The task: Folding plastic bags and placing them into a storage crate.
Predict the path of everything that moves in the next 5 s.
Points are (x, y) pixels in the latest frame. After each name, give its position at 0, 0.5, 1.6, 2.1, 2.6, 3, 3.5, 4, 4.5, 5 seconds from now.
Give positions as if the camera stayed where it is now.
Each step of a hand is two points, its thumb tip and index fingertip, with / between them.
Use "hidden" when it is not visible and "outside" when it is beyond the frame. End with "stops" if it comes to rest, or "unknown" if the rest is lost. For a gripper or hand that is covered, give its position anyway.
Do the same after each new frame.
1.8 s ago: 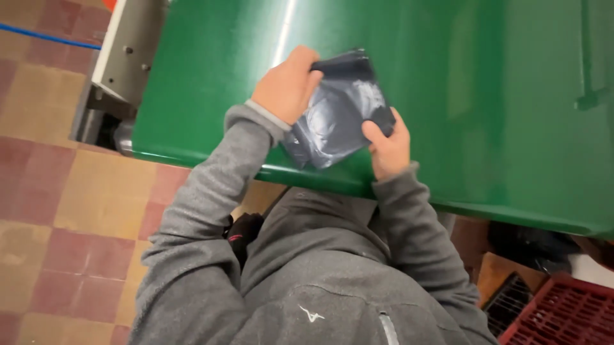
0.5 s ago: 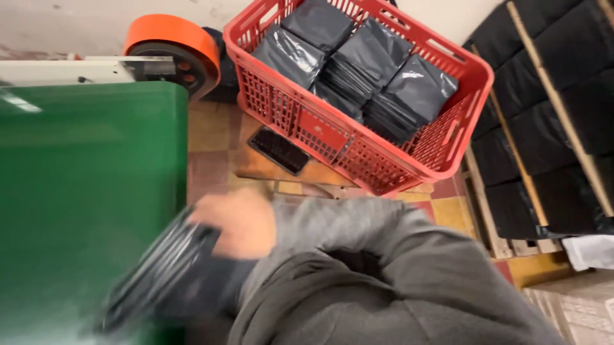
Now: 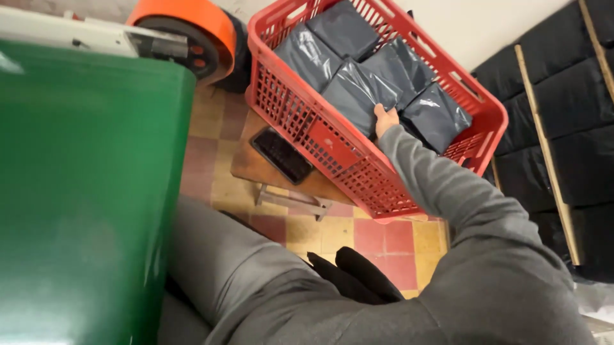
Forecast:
dark gray plastic bag: (359, 96) (354, 119) hidden hidden hidden hidden hidden hidden hidden hidden
right hand: (377, 106)/(380, 102) (361, 127)/(366, 127) outside outside outside outside outside outside outside outside

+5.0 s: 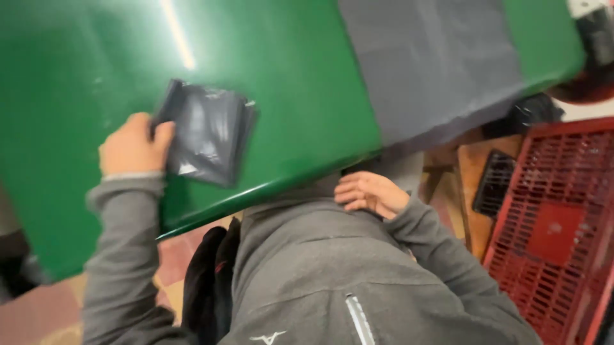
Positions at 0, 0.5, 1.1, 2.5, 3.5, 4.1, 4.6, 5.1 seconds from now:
dark gray plastic bag: (209, 132) (188, 125) (188, 125) (188, 125) (188, 125) (188, 125) hidden hidden
dark gray plastic bag: (432, 67) (433, 52) (408, 37) (380, 60) (386, 104) (413, 81) (221, 122) (201, 119)
left hand: (174, 125)/(154, 131) (407, 154)/(420, 141) outside outside/(309, 13) (397, 96)/(374, 117) (392, 55)/(378, 43) (183, 107)/(152, 102) (179, 94)/(157, 85)
right hand: (363, 177)/(344, 175) (428, 170)/(428, 153) outside (465, 77)/(463, 69) (395, 152)/(379, 140) (428, 104)/(419, 93) (254, 117)/(256, 74) (219, 129)/(217, 91)

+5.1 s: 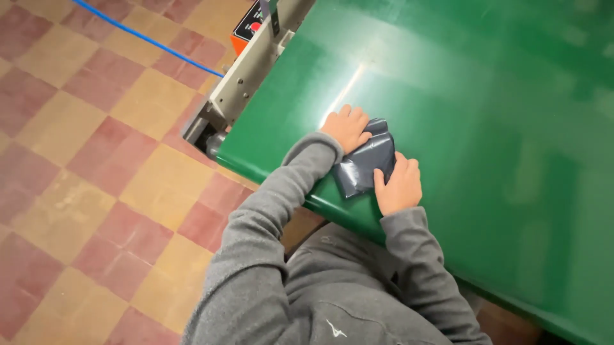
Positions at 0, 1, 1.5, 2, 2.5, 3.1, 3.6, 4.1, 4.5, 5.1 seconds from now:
dark gray plastic bag: (366, 159) (568, 344) outside outside hidden hidden hidden hidden hidden hidden
dark gray plastic bag: hidden hidden hidden hidden hidden (346, 170) (351, 164) (385, 161) (388, 141) (393, 134)
right hand: (377, 173)/(400, 154) outside outside outside outside (480, 307)/(494, 289) (383, 242)/(379, 228) (456, 226)/(460, 215) (457, 124)/(468, 125) (447, 109)/(458, 101)

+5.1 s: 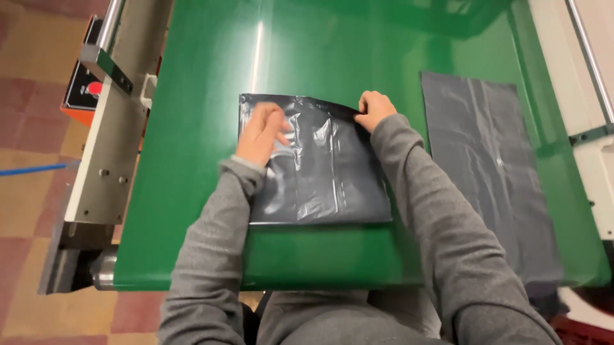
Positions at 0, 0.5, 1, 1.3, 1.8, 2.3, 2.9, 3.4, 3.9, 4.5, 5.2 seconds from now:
dark gray plastic bag: (317, 161) (305, 195) (323, 200) (331, 227) (330, 207) (304, 191) stops
dark gray plastic bag: (489, 172) (489, 172) (489, 172) (489, 172) (489, 172) (489, 172) (488, 235) (433, 177) (436, 193) (435, 183) (447, 194)
left hand: (278, 113)/(272, 109) (212, 155)/(248, 161) (269, 240)/(274, 227) (306, 266)/(302, 261) (310, 201)/(296, 202) (416, 292)/(446, 265) (459, 311)/(486, 306) (426, 120)/(412, 122) (418, 123)/(412, 117) (412, 113)/(413, 152) (402, 214)/(409, 202)
right hand: (356, 117)/(364, 107) (376, 227)/(374, 223) (365, 244)/(363, 232) (317, 277)/(308, 260) (349, 245)/(339, 236) (428, 303)/(433, 290) (506, 324)/(550, 325) (508, 170)/(523, 171) (489, 161)/(500, 147) (507, 170)/(517, 164) (491, 250)/(492, 237)

